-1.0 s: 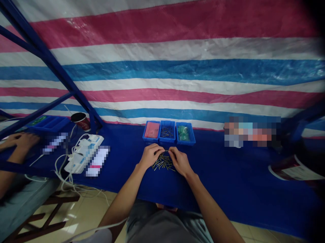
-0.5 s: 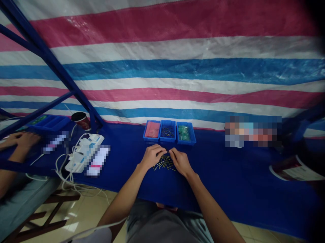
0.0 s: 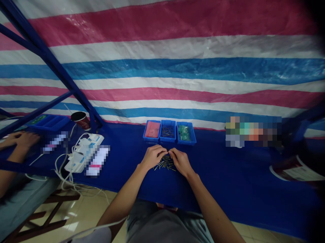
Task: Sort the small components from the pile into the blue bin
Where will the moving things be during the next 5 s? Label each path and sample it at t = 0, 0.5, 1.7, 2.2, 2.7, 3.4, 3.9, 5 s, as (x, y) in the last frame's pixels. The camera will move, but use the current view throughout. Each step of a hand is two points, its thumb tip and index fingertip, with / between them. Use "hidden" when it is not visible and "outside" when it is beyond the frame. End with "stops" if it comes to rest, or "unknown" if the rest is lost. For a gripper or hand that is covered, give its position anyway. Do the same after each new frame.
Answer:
small thin dark component: hidden (167, 152) (169, 151) (172, 133) hidden hidden hidden hidden
left hand: (167, 152)/(168, 153) (167, 152)/(168, 152) (165, 151)/(166, 152) (163, 149)/(164, 150) (161, 146)/(162, 148) (162, 148)/(163, 148) (166, 152)/(167, 151) (166, 151)/(166, 150)
right hand: (170, 152)/(169, 156) (170, 152)/(168, 154) (173, 151)/(170, 154) (175, 136)/(173, 136) (176, 153)/(176, 155) (176, 162)/(176, 164) (167, 149)/(166, 151) (167, 151)/(165, 152)

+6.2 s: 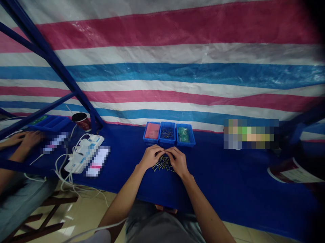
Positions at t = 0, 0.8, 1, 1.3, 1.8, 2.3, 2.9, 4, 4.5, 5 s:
right hand: (168, 151)/(164, 152) (167, 152)/(164, 153) (167, 152)/(165, 154) (167, 151)/(168, 158) (166, 153)/(165, 151) (167, 152)/(164, 153) (172, 151)/(167, 152) (175, 156)/(178, 164) (169, 152)/(166, 149) (168, 151)/(165, 152)

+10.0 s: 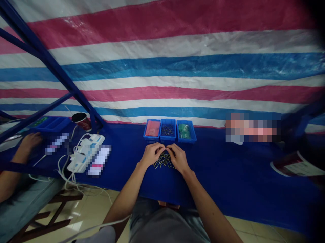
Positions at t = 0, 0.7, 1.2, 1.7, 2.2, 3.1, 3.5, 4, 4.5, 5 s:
right hand: (168, 149)/(165, 149) (168, 149)/(165, 149) (168, 148)/(165, 149) (168, 149)/(165, 149) (168, 148)/(165, 150) (168, 149)/(165, 150) (168, 149)/(167, 154) (167, 150)/(165, 149) (169, 149)/(167, 153) (169, 148)/(170, 156)

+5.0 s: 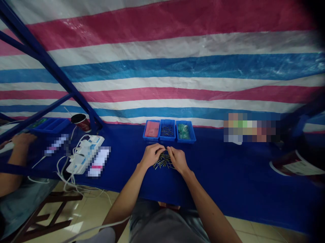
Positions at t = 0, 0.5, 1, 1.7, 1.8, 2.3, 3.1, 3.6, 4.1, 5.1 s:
small thin dark component: hidden hidden (165, 148) (166, 149) (167, 149) (173, 136) hidden hidden hidden hidden
left hand: (165, 149)/(166, 150) (163, 148)/(164, 150) (163, 147)/(164, 149) (163, 147)/(164, 150) (162, 147)/(164, 150) (157, 143)/(157, 145) (156, 143)/(157, 145) (159, 145)/(160, 147) (161, 147)/(162, 147) (161, 146)/(163, 148)
right hand: (168, 148)/(170, 156) (168, 149)/(165, 149) (168, 149)/(165, 150) (169, 148)/(169, 155) (169, 149)/(167, 151) (176, 139)/(174, 138) (176, 168)/(175, 168) (177, 161)/(176, 164) (167, 147)/(165, 148) (165, 147)/(162, 150)

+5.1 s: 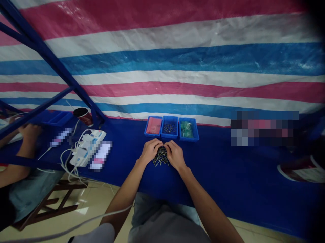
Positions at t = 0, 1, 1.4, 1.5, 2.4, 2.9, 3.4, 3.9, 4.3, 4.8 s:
right hand: (167, 145)/(164, 148) (168, 146)/(166, 149) (168, 146)/(165, 147) (168, 146)/(166, 147) (167, 146)/(165, 147) (166, 146)/(164, 147) (166, 146)/(165, 146) (167, 146)/(165, 148) (168, 145)/(169, 153) (168, 146)/(166, 146)

